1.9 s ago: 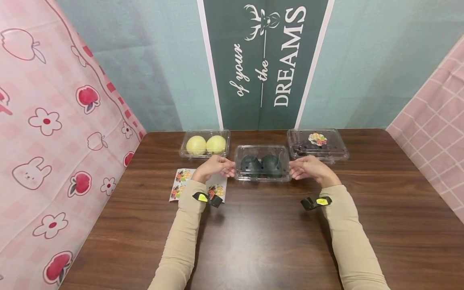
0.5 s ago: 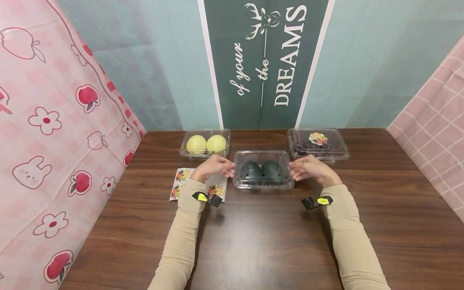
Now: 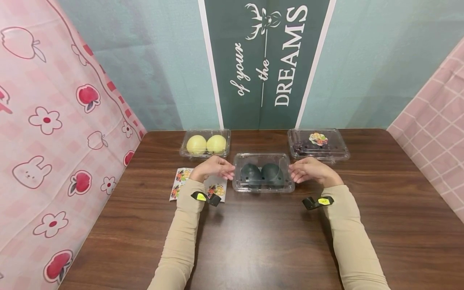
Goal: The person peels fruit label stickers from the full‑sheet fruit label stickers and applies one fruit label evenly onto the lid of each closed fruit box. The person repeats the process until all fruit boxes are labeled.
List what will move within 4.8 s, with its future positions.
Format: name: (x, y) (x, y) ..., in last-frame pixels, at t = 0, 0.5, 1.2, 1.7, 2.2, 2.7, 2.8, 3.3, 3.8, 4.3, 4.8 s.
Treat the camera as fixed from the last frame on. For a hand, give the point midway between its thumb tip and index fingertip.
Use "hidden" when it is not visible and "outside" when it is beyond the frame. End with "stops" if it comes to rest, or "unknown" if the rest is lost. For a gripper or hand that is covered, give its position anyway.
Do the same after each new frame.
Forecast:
left hand: (239, 171) (238, 172) (238, 173) (232, 170) (221, 165) (213, 170) (212, 171) (209, 175) (209, 177) stops
right hand: (295, 172) (295, 174) (297, 175) (296, 173) (298, 170) (298, 168) (298, 168) (298, 169) (300, 166) stops

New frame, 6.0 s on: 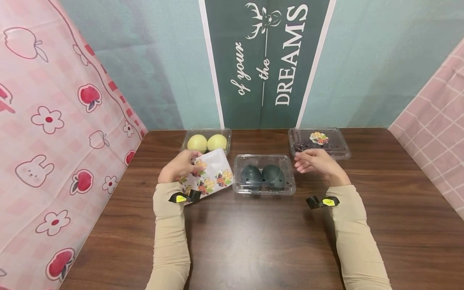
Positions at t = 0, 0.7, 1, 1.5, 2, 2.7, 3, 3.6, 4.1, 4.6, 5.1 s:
white sheet of fruit stickers: (204, 175) (210, 154) (214, 148) (222, 143) (233, 151) (246, 158) (250, 157) (251, 167) stops
colorful fruit label sticker: (224, 178) (224, 149) (227, 141) (236, 133) (247, 137) (263, 147) (266, 145) (265, 152) stops
left hand: (206, 166) (209, 152) (210, 147) (215, 140) (229, 143) (244, 150) (247, 151) (249, 155) stops
right hand: (302, 158) (296, 157) (291, 157) (281, 156) (273, 156) (276, 152) (280, 151) (278, 156) (277, 156) (277, 158) (280, 154)

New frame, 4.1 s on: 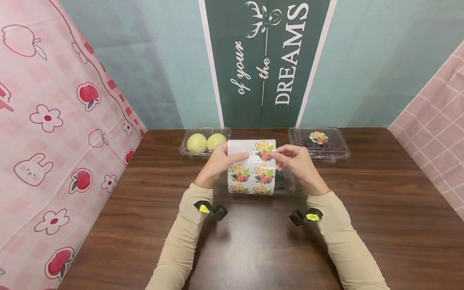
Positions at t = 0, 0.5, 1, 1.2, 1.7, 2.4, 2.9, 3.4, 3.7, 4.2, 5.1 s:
white sheet of fruit stickers: (252, 167) (250, 169) (252, 167) (252, 167) (254, 168) (254, 169) (254, 170) (255, 169) (257, 169) (257, 168) (259, 172)
left hand: (251, 152) (251, 154) (251, 153) (252, 154) (255, 155) (257, 155) (259, 156) (258, 155) (257, 153) (250, 142) (265, 152)

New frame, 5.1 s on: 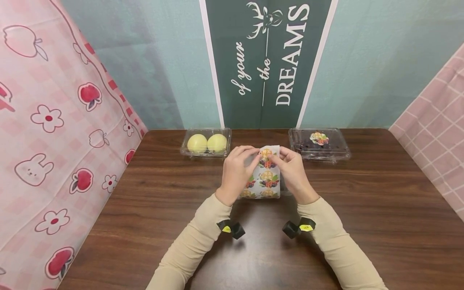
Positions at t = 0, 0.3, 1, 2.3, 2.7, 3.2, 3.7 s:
white sheet of fruit stickers: (260, 173) (259, 174) (259, 175) (262, 175) (264, 175) (266, 174) (287, 174)
colorful fruit label sticker: (267, 159) (267, 160) (268, 160) (271, 161) (272, 159) (265, 150) (263, 150)
right hand: (272, 153) (272, 153) (277, 153) (281, 152) (284, 151) (290, 150) (313, 151)

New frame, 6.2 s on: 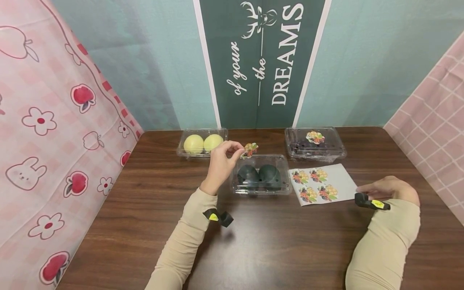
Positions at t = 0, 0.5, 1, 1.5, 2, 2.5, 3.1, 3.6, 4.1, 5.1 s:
colorful fruit label sticker: (249, 150) (250, 153) (251, 155) (251, 156) (255, 159) (262, 165) (261, 167) stops
left hand: (248, 149) (249, 150) (250, 151) (250, 152) (253, 155) (260, 160) (260, 162) (259, 162) (259, 163) (260, 166)
right hand: (369, 193) (352, 179) (325, 172) (302, 172) (294, 172) stops

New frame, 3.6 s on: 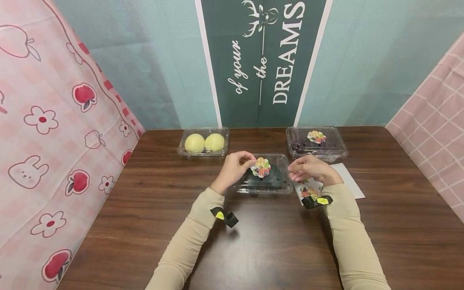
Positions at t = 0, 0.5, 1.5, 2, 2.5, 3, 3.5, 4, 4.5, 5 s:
left hand: (260, 161) (260, 162) (261, 166) (262, 167) (262, 167) (261, 164) (265, 165) (268, 168) (264, 161) (272, 164)

